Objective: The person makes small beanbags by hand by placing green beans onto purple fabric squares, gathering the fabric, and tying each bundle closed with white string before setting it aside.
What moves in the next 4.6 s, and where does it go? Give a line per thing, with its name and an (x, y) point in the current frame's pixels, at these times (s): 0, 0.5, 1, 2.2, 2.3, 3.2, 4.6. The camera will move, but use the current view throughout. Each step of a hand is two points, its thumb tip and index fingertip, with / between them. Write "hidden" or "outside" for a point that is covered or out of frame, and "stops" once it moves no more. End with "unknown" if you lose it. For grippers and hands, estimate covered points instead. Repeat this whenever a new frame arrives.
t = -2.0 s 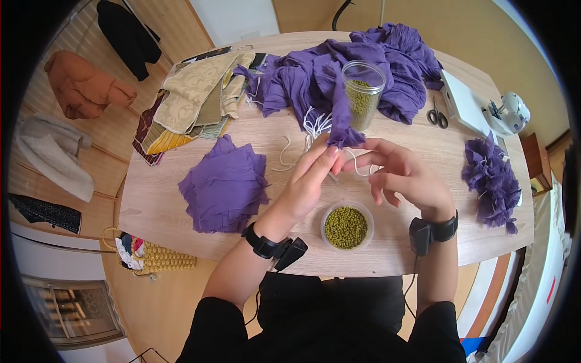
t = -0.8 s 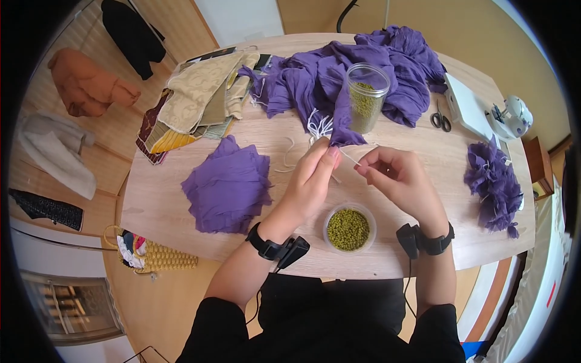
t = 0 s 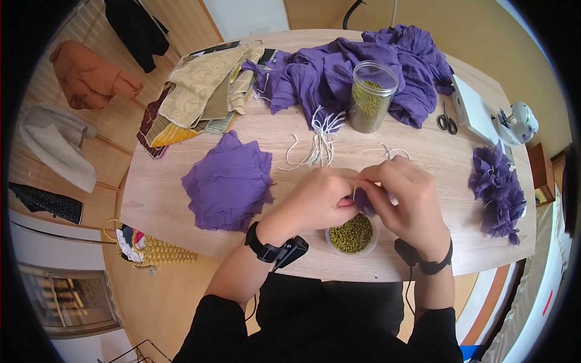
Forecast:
purple fabric bean bundle: (365, 200) (347, 176) (318, 147) (353, 136) (356, 136) (353, 195) (332, 192)
white string: (354, 190) (351, 176) (347, 163) (362, 156) (362, 154) (353, 188) (353, 162)
left hand: (353, 200)/(351, 192) (351, 190)/(353, 196) (334, 146)/(345, 171) (348, 158)/(352, 155) (349, 161)/(348, 156) (354, 191)/(352, 185) (350, 169)/(344, 165)
right hand: (364, 186)/(365, 182) (371, 186)/(367, 184) (360, 176)/(354, 161) (363, 162)/(358, 157) (366, 160)/(360, 157) (362, 184)/(361, 187) (355, 175)/(348, 175)

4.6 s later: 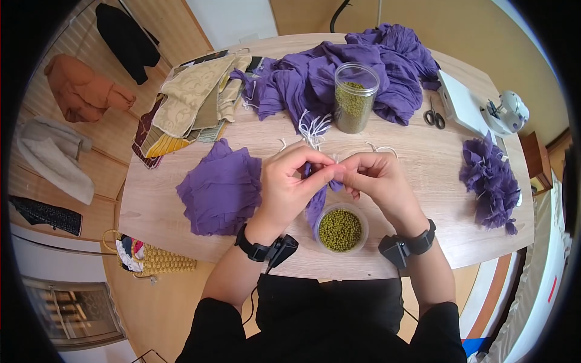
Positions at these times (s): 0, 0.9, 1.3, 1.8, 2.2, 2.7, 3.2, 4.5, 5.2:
purple fabric bean bundle: (318, 192) (318, 174) (321, 176) (320, 179) (316, 174) (322, 173) (319, 171) (349, 193) (513, 226)
white string: (337, 162) (347, 155) (343, 154) (343, 170) (350, 165) (342, 168) (342, 163) (342, 171) hidden
left hand: (334, 169)/(328, 165) (339, 168)/(338, 163) (333, 172)/(333, 166) (335, 177)/(332, 172) (331, 168)/(329, 164) (335, 166)/(331, 161) (337, 168)/(334, 160) (329, 163)/(326, 160) (310, 143)/(310, 145)
right hand: (339, 175)/(333, 175) (349, 165)/(345, 166) (350, 166)/(347, 168) (350, 172)/(344, 174) (344, 169)/(343, 166) (348, 170)/(346, 169) (351, 163)/(345, 164) (346, 188)/(345, 168) (517, 230)/(513, 230)

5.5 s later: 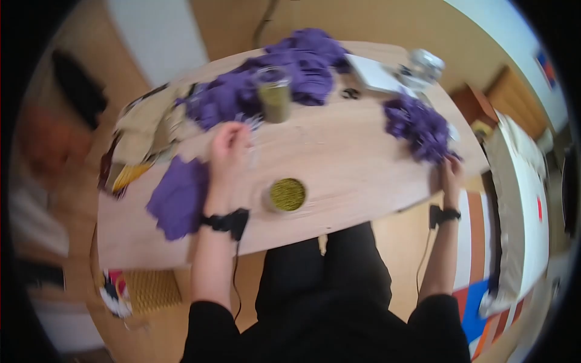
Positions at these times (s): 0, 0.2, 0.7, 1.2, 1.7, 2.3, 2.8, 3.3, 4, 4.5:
purple fabric bean bundle: (443, 154) (441, 153) (440, 152) (443, 152) (440, 154) (418, 145) stops
purple fabric square: (179, 195) (179, 195) (179, 195) (188, 193) (184, 195) (248, 159) (281, 119) (241, 135) (242, 135) (247, 139)
left hand: (242, 130)/(243, 132) (251, 129)/(251, 131) (196, 185)/(191, 182) (189, 214)/(185, 206) (161, 169)/(160, 169) (253, 133)/(244, 132) (238, 122)/(242, 120) (213, 121)/(246, 112) (198, 127)/(226, 102) (203, 128)/(231, 105)
right hand: (444, 156)/(443, 153) (445, 157)/(445, 153) (446, 156)/(445, 153) (447, 160)/(446, 156) (446, 157)/(450, 154) (269, 153)/(276, 84) (285, 103)/(280, 96) (251, 154)/(245, 139) (264, 180)/(249, 170) (290, 191)/(291, 189)

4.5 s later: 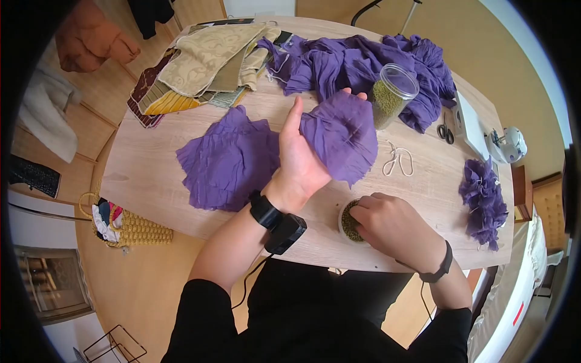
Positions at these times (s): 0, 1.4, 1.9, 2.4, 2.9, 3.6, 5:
purple fabric square: (342, 136) (354, 163) (344, 150) (343, 147) (344, 148) (347, 156) (336, 159)
left hand: (300, 98)/(349, 90) (333, 114)/(376, 124) (321, 110)/(362, 115) (319, 112)/(356, 113) (318, 112)/(354, 115) (324, 114)/(363, 116) (328, 113)/(342, 130)
right hand: (367, 224)/(370, 222) (365, 146)/(361, 141) (368, 143)/(361, 137) (364, 223)/(367, 217) (367, 218)/(362, 211) (360, 141)/(351, 131) (361, 187)/(350, 177)

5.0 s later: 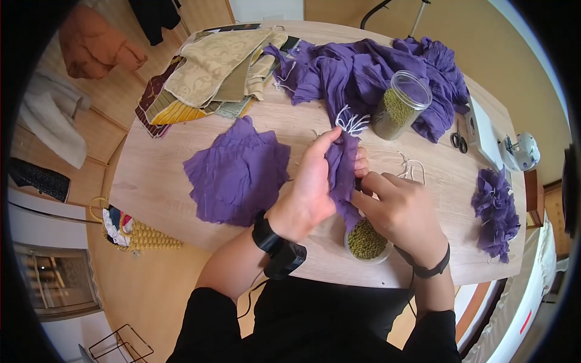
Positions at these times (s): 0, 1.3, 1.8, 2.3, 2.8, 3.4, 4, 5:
purple fabric square: (343, 177) (357, 168) (381, 196) (406, 167) (404, 165) (403, 160) (401, 154) (373, 126)
left hand: (336, 127)/(350, 145) (376, 174)/(383, 180) (365, 169)/(366, 226) (384, 182)/(381, 201) (381, 189)/(375, 203) (378, 190)/(375, 203) (387, 177)/(373, 185) (369, 144)/(363, 170)
right hand: (369, 206)/(358, 196) (381, 199)/(385, 139) (364, 210)/(377, 197) (397, 165)/(395, 178) (395, 164)/(392, 175) (398, 157)/(391, 162) (411, 151)/(407, 151) (411, 171)/(412, 169)

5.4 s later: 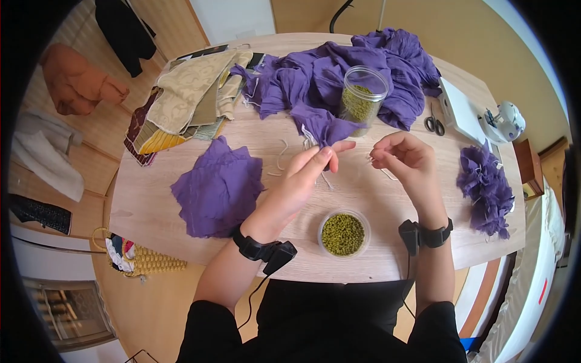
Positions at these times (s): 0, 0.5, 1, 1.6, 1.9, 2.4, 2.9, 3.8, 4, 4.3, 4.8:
purple fabric square: (323, 128) (334, 133) (333, 134) (349, 140) (352, 203) (314, 157) (314, 148) (348, 138) (348, 139) (345, 136) (343, 182)
white string: (379, 165) (352, 156) (347, 165) (332, 185) (345, 203) (339, 173) (343, 156) (367, 161) (346, 158) (338, 153) (349, 166)
left hand: (330, 146)/(330, 171) (335, 155)/(332, 181) (328, 153)/(335, 172) (345, 193)/(346, 167) (340, 201)/(347, 190) (333, 158)/(328, 185) (328, 147)/(335, 155) (335, 159)/(354, 147) (339, 158)/(349, 153) (339, 161)/(338, 157) (346, 183)/(345, 176)
right hand: (378, 154)/(377, 149) (366, 159)/(366, 147) (361, 172)/(358, 174) (353, 192)/(348, 184) (355, 186)/(355, 178) (353, 179)/(352, 179) (360, 159)/(355, 154) (356, 161)/(358, 154) (353, 159)/(352, 161) (357, 158)/(353, 163) (353, 174)/(356, 188)

